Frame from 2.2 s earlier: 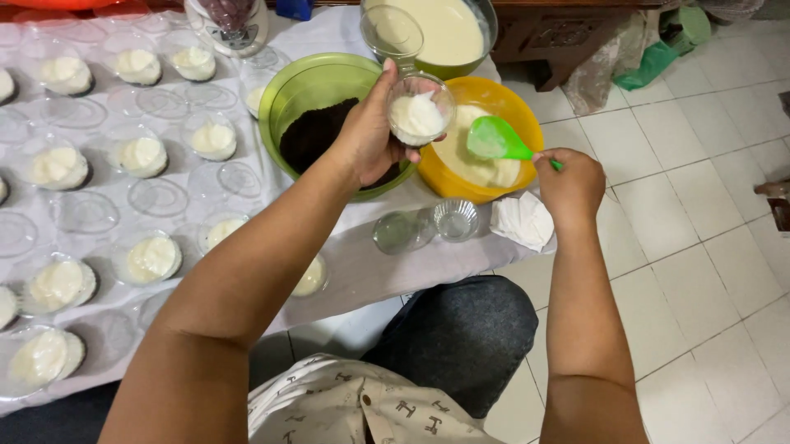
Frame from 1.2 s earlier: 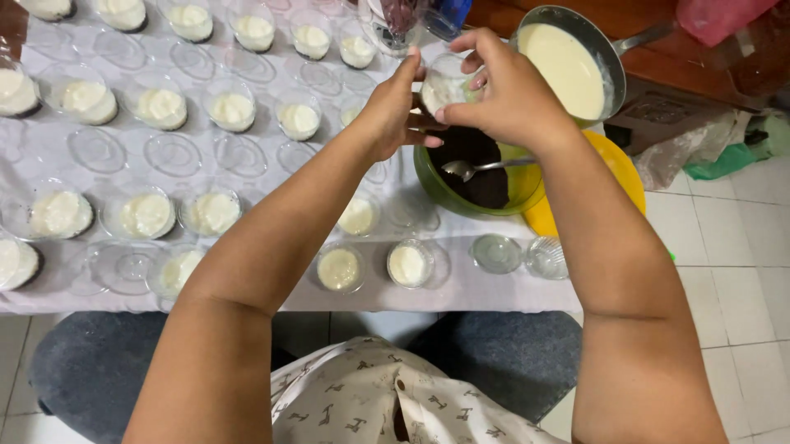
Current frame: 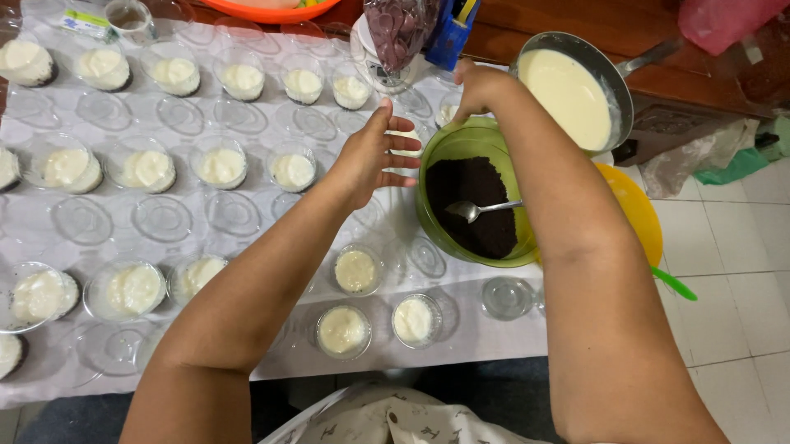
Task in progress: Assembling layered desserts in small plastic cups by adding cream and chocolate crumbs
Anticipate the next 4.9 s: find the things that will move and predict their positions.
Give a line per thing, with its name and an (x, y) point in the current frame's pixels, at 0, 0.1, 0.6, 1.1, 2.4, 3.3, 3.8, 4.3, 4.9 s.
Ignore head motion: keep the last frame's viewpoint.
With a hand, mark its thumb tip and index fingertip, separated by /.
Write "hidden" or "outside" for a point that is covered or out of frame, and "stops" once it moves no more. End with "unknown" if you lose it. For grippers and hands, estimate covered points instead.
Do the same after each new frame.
clear fluted cup with hinged lid: (542, 297) (542, 297) (542, 297) (543, 281) (530, 215) (415, 195) (395, 197) (419, 193) (430, 196)
metal spoon: (481, 208) (481, 208) (481, 208) (481, 208) hidden (475, 166) (489, 182) (504, 184) (508, 186)
left hand: (384, 104)/(415, 128) (386, 104)/(415, 128) (406, 154)/(426, 169) (435, 181)/(442, 188) (493, 200)/(496, 169) (395, 162)/(422, 155) (375, 173)/(405, 170) (397, 146)/(437, 165) (417, 160)/(438, 168)
right hand: (459, 130)/(459, 82) (467, 116)/(474, 68) (550, 288)/(556, 262) (554, 309)/(536, 256) (514, 237)/(546, 180) (515, 175)/(510, 175) (514, 193)/(509, 187) (536, 201)/(530, 194) (542, 204)/(535, 197)

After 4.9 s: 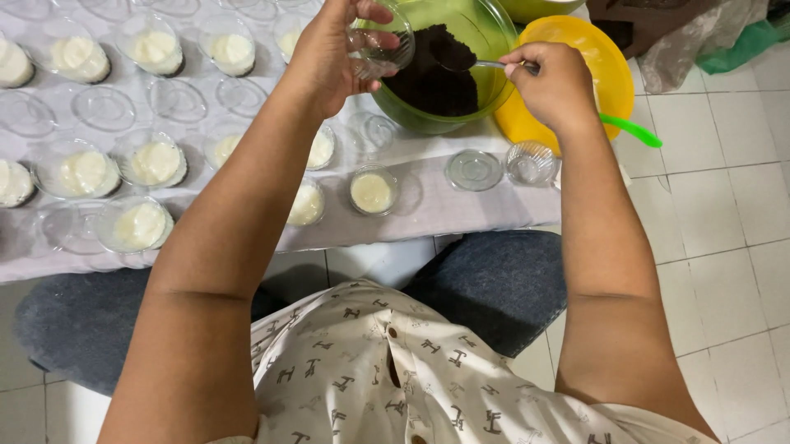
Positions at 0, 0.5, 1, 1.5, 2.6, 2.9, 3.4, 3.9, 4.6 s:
clear fluted cup with hinged lid: (379, 47) (420, 36) (419, 51) (429, 74) (409, 62) (401, 93) (407, 46) (401, 16) (379, 10)
metal spoon: (481, 63) (512, 13) (462, 10) (462, 45) (456, 15) (426, 59) (437, 20) (435, 4) outside
left hand: outside/(388, 19) outside/(434, 10) outside/(431, 15) (426, 15)/(447, 51) outside/(427, 28) (419, 43)/(428, 108) outside/(427, 11) (367, 17)/outside outside
right hand: (514, 72)/(507, 66) (561, 26)/(550, 12) (522, 2)/(510, 8) (508, 20)/(501, 19) (514, 3)/(501, 2) (483, 27)/(462, 31) (494, 11)/(484, 9) (480, 23)/(480, 19) (553, 17)/(540, 3)

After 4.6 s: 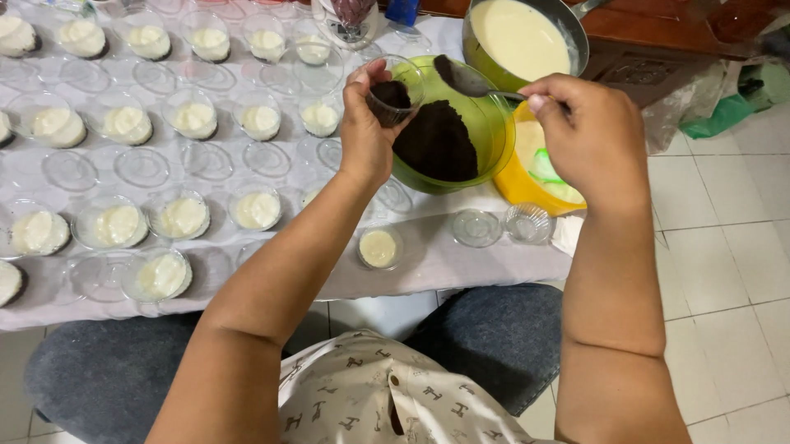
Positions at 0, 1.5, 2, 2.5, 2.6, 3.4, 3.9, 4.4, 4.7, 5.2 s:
clear fluted cup with hinged lid: (391, 94) (400, 116) (413, 115) (468, 123) (472, 125) (551, 130) (569, 133) (560, 125) stops
green plastic scoop: (553, 170) (547, 155) (576, 147) (602, 156) (604, 156) (661, 131) (668, 109) (652, 110) (660, 96) (655, 105)
metal spoon: (491, 90) (475, 136) stops
left hand: (359, 79)/(381, 62) (371, 79)/(407, 89) (389, 77)/(418, 85) (455, 81)/(473, 96) (460, 83)/(477, 98) (550, 89)/(560, 110) (568, 90)/(580, 108) (550, 88)/(567, 99) (549, 89)/(567, 105) (549, 91)/(567, 107)
right hand: (538, 103)/(527, 91) (571, 161)/(560, 160) (603, 166)/(602, 160) (627, 181)/(618, 174) (628, 179)/(621, 176) (694, 167)/(686, 163) (702, 125)/(701, 121) (691, 126)/(691, 117) (695, 124)/(697, 113) (686, 135)/(692, 122)

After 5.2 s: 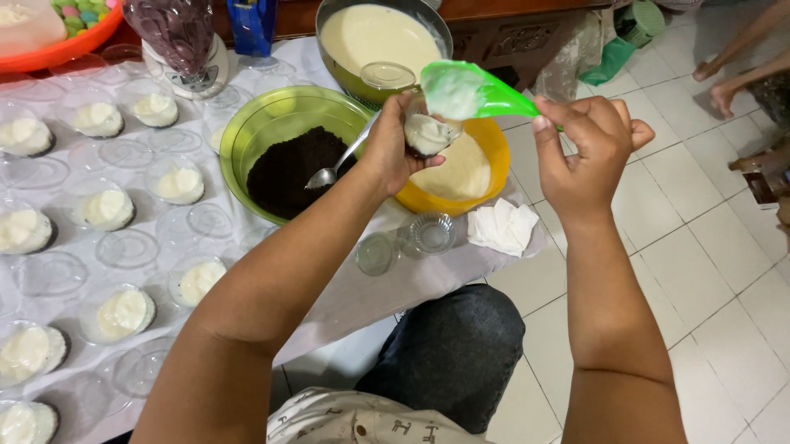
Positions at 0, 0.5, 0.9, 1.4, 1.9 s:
clear fluted cup with hinged lid: (431, 127) (427, 128) (424, 131) (373, 142) (303, 160)
green plastic scoop: (484, 95) (491, 86) (525, 76) (452, 165) (446, 191)
left hand: (404, 93)/(433, 102) (402, 92)/(426, 111) (398, 90)/(424, 115) (352, 94)/(378, 120) (284, 104)/(315, 123)
right hand: (533, 113)/(533, 99) (537, 118)/(532, 105) (560, 124)/(558, 113) (467, 153)/(472, 132) (287, 213)/(275, 106)

